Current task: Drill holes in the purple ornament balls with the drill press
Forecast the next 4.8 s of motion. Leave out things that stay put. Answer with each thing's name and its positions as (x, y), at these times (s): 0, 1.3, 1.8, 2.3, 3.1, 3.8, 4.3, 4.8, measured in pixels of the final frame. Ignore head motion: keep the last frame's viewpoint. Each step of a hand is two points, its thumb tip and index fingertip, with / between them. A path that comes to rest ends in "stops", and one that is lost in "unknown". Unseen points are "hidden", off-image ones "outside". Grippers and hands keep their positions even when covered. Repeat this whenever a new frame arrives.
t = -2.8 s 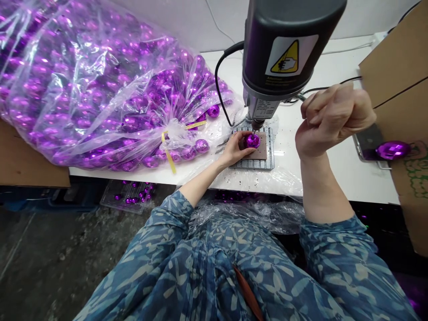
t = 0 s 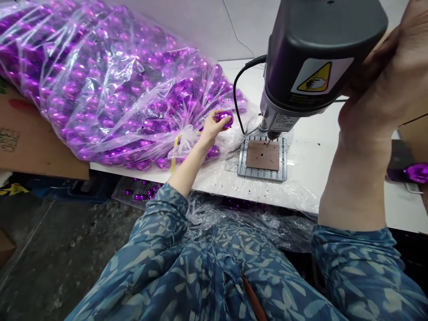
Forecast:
purple ornament ball: (225, 119) (265, 151) (265, 151) (265, 151) (265, 151) (258, 159) hidden hidden
drill press lever handle: hidden hidden hidden (329, 113) (322, 117) (335, 106) stops
left hand: (231, 115)/(225, 112) (268, 158)/(266, 143) (269, 158)/(264, 143) (269, 158)/(264, 144) (269, 158)/(264, 144) (265, 165)/(257, 154) (234, 154)/(236, 151) (229, 131)/(228, 119)
right hand: outside/(389, 61) outside/(396, 57) outside/(393, 56) (404, 85)/(356, 123) (354, 133)/(334, 146) outside/(388, 81) outside/(379, 88) outside/(379, 85)

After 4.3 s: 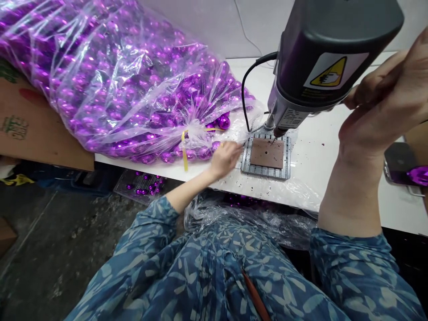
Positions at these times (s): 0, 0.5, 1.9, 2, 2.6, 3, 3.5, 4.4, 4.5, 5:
purple ornament ball: (225, 122) (234, 126) (271, 148) (272, 148) (271, 148) (271, 148) (271, 147) (253, 212) hidden hidden
drill press lever handle: (344, 101) (344, 101) (345, 103) (344, 105) (334, 112) (331, 115) (329, 116) hidden hidden hidden
left hand: (238, 151)/(240, 148) (234, 128)/(233, 117) (272, 156)/(271, 141) (271, 156)/(269, 141) (272, 156)/(267, 143) (272, 156)/(267, 143) (272, 156)/(268, 143) (254, 228)/(258, 213) (252, 214)/(253, 200) (219, 120)/(221, 113)
right hand: outside/(389, 86) outside/(389, 83) outside/(396, 83) outside/(391, 88) (396, 100)/(368, 132) (358, 127)/(345, 145) (348, 137)/(334, 148) outside/(397, 56) outside/(400, 56) outside/(405, 60)

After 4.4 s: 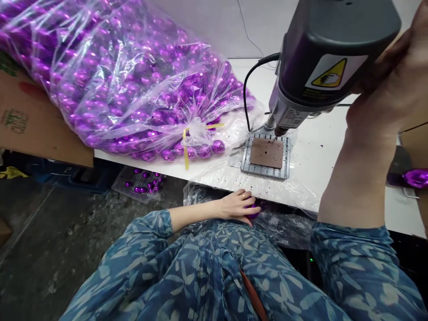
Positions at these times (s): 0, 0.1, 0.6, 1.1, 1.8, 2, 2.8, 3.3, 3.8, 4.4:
purple ornament ball: hidden hidden hidden (225, 118) (258, 141) (261, 141) (268, 149) stops
left hand: (252, 227)/(257, 212) (251, 213)/(252, 199) (220, 119)/(222, 113) (222, 108)/(221, 110) (262, 144)/(252, 137) (265, 145)/(257, 137) (274, 157)/(268, 144) stops
right hand: outside/(395, 61) outside/(397, 60) outside/(402, 65) outside/(406, 66) outside/(399, 67) outside/(407, 62) outside/(414, 55) outside/(405, 59) (414, 94)/(352, 128) (367, 128)/(349, 142)

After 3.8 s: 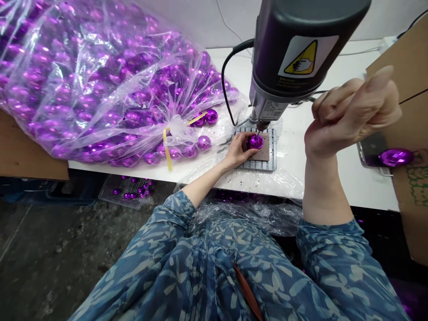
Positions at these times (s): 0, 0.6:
right hand: (388, 75)/(331, 115) (345, 115)/(330, 129)

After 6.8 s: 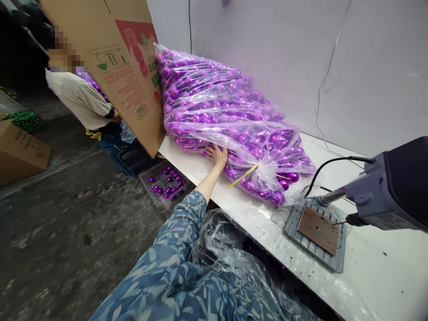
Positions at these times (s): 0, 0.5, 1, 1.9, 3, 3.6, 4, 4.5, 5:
purple ornament ball: hidden hidden hidden hidden (280, 172) (290, 216) (290, 212) (293, 213) (301, 214)
left hand: (224, 146)/(213, 141) (209, 159)/(200, 152) (284, 187)/(295, 187) (283, 188)/(289, 183) (276, 164)/(277, 159) (286, 208)/(293, 212) (286, 203)/(292, 205) (289, 204)/(294, 205) (304, 212)/(302, 207)

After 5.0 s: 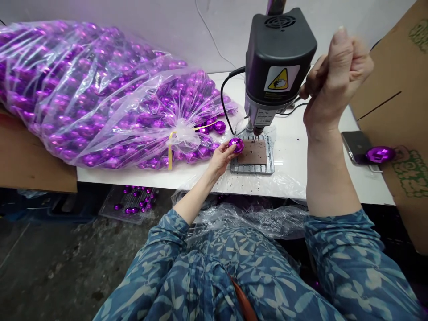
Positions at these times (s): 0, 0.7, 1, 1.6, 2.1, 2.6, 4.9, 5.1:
purple ornament ball: (236, 146) (247, 144) (251, 146) (253, 148) (253, 148) (254, 148) hidden hidden
drill press lever handle: (300, 98) (299, 99) (299, 98) (301, 100) (294, 103) (293, 110) hidden hidden
left hand: (237, 144)/(234, 140) (250, 146)/(245, 138) (253, 151)/(248, 139) (256, 155)/(251, 142) (256, 154)/(251, 143) (256, 155)/(251, 143) (246, 209)/(246, 207) (234, 175)/(240, 172)
right hand: (342, 34)/(326, 69) (346, 36)/(322, 67) (351, 35)/(323, 68) (347, 35)/(332, 70) (335, 77)/(315, 111) (321, 110)/(311, 126) unknown

